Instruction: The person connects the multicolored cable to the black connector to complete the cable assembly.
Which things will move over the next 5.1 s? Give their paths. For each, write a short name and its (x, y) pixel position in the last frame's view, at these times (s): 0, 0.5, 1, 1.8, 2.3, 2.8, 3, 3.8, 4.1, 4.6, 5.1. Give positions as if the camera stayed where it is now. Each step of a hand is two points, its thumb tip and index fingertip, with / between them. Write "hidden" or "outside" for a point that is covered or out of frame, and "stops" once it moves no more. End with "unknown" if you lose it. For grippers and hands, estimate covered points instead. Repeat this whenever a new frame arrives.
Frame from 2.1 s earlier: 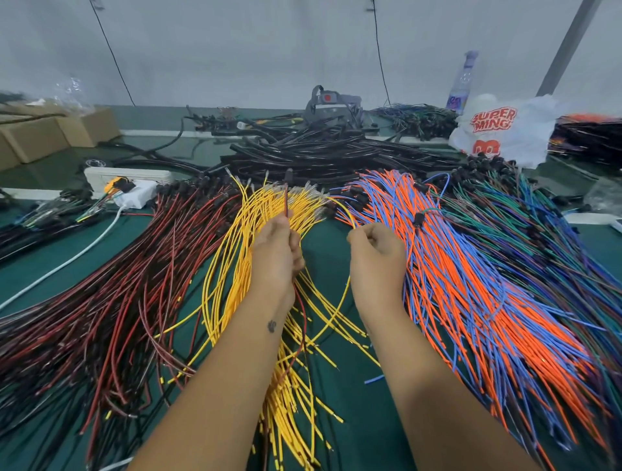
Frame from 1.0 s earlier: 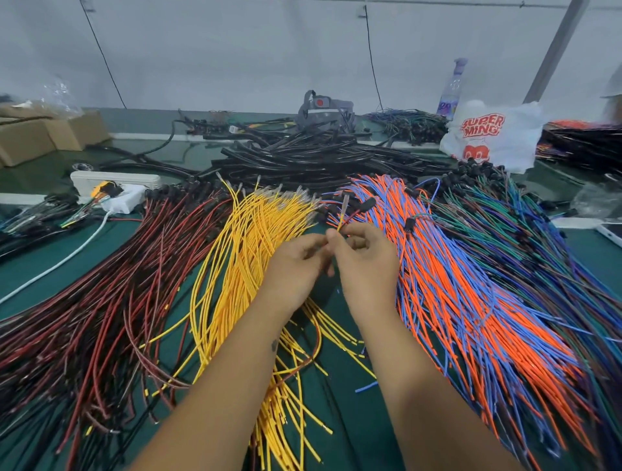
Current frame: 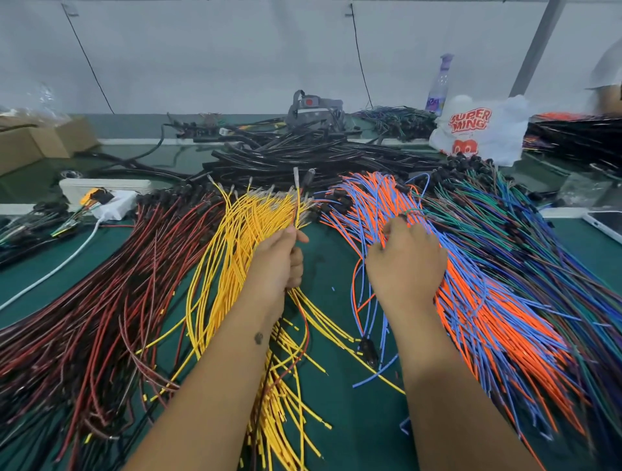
multicolored wire bundle with connectors: (294, 254) (289, 255) (284, 256) (277, 258) (278, 259) (275, 258) (270, 259) (306, 262) (314, 259) (329, 253) (274, 221)
left hand: (291, 229)/(305, 243) (289, 230)/(305, 238) (284, 231)/(302, 236) (273, 227)/(290, 231) (274, 228)/(291, 234) (258, 222)/(270, 229) (264, 223)/(266, 230) (305, 229)/(323, 240) (320, 237)/(339, 241) (324, 241)/(342, 262) (270, 182)/(278, 179)
right hand: (384, 242)/(392, 230) (384, 244)/(393, 241) (305, 254)/(317, 269) (313, 265)/(319, 259) (311, 261)/(325, 253) (301, 260)/(301, 255) (296, 274)/(303, 281) (334, 232)/(344, 225) (340, 226)/(354, 223) (355, 213)/(365, 216) (268, 224)/(272, 228)

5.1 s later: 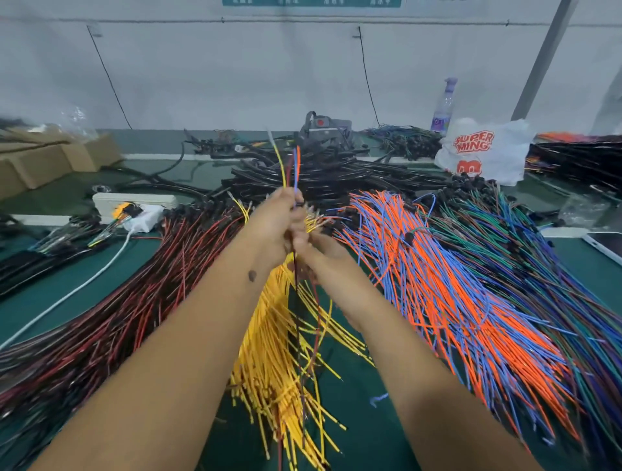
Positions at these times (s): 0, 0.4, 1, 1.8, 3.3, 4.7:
multicolored wire bundle with connectors: (294, 238) (236, 218) (271, 210) (392, 264) (394, 282) (304, 270)
left hand: (291, 203)/(299, 200) (184, 147)/(184, 145) (229, 142)/(246, 151) (396, 219)/(401, 233) (392, 242)/(405, 255) (308, 240)/(322, 237)
right hand: (290, 241)/(292, 243) (272, 251)/(270, 267) (251, 243)/(271, 198) (356, 296)/(384, 323) (557, 198)/(554, 219) (300, 244)/(305, 218)

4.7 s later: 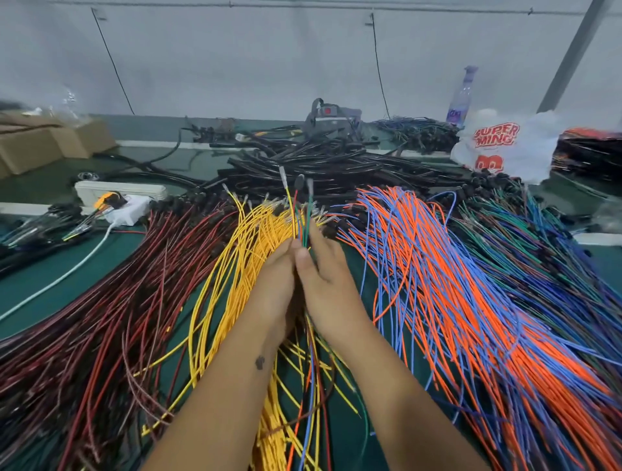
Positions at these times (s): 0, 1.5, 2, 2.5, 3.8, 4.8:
multicolored wire bundle with connectors: (301, 277) (344, 251) (354, 256) (362, 261) (403, 259) (415, 253)
left hand: (307, 241)/(324, 239) (317, 260)/(309, 281) unknown
right hand: (297, 246)/(304, 215) (400, 213)/(396, 239) unknown

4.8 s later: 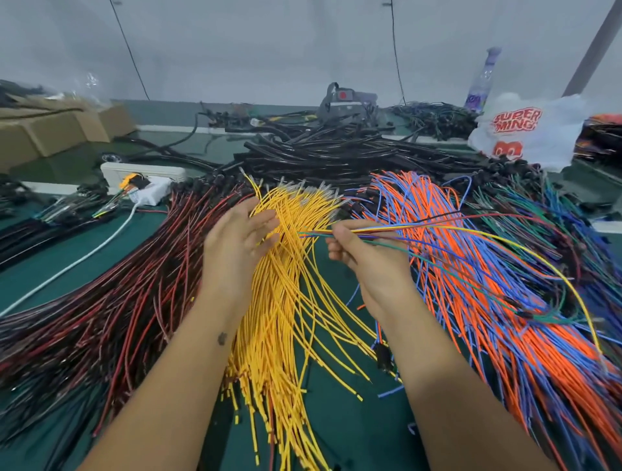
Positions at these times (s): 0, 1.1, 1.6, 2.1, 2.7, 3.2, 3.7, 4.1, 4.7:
multicolored wire bundle with connectors: (428, 233) (441, 250) (433, 249) (424, 248) (428, 246) stops
black sleeve tube: hidden hidden (355, 167) (353, 126) (222, 247) (235, 239) stops
left hand: (249, 209)/(261, 201) (321, 179)/(333, 180) (339, 168)/(349, 163) (356, 127)/(379, 108) (314, 239)/(320, 230) (309, 232)/(319, 234) (309, 225)/(316, 224) (315, 226)/(321, 229) (321, 230)/(327, 232)
right hand: (334, 230)/(334, 228) (335, 238)/(331, 243) unknown

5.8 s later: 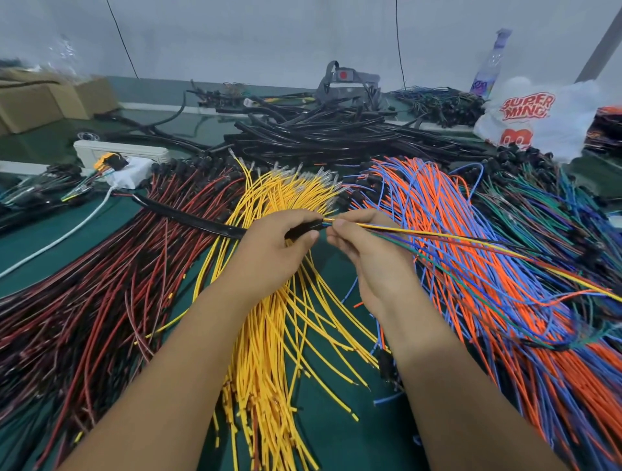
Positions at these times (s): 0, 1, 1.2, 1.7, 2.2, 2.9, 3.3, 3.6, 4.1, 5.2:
multicolored wire bundle with connectors: (442, 239) (434, 249) (436, 250) (431, 248) (437, 248) (420, 215) (421, 224) (418, 225) (414, 224) (409, 224)
black sleeve tube: (227, 231) (220, 229) (221, 228) (214, 224) (223, 237) (209, 241) (213, 238) (219, 243) (200, 241) (207, 263)
left hand: (315, 230)/(327, 217) (308, 238)/(326, 222) (316, 240)/(328, 226) (318, 240)/(327, 220) (328, 240)/(332, 231) (307, 215)/(308, 234) (317, 233)/(317, 229) (317, 223)/(314, 240) (309, 229)/(310, 228) (325, 227)/(326, 242)
right hand: (334, 224)/(336, 222) (330, 233)/(328, 230) (328, 234)/(334, 232) (324, 234)/(329, 231) (341, 216)/(328, 226) (366, 193)/(363, 210) (355, 203)/(351, 215) (338, 202)/(335, 211) (406, 191)/(377, 210) (337, 199)/(330, 220)

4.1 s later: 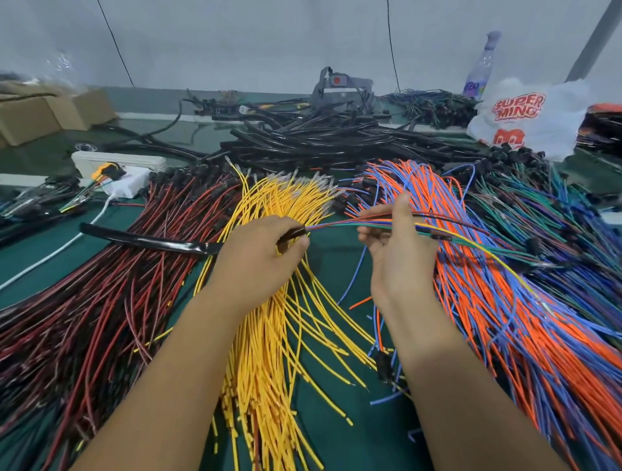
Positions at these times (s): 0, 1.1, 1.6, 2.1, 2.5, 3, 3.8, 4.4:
multicolored wire bundle with connectors: (408, 226) (402, 226) (393, 227) (395, 233) (392, 228) (378, 229) (372, 233) (373, 224)
black sleeve tube: (197, 249) (205, 270) (187, 263) (200, 260) (206, 271) (190, 267) (191, 260) (189, 260)
left hand: (305, 234)/(306, 233) (320, 231)/(322, 246) (309, 243)/(304, 249) (317, 243)/(316, 249) (327, 244)/(325, 252) (317, 249)/(301, 256) (312, 242)/(321, 229) (314, 237)/(313, 228)
right hand: (399, 194)/(371, 213) (332, 203)/(325, 224) (360, 199)/(347, 217) (339, 207)/(334, 228) (328, 212)/(325, 229) (365, 200)/(347, 218) (350, 209)/(338, 222) (327, 219)/(330, 221)

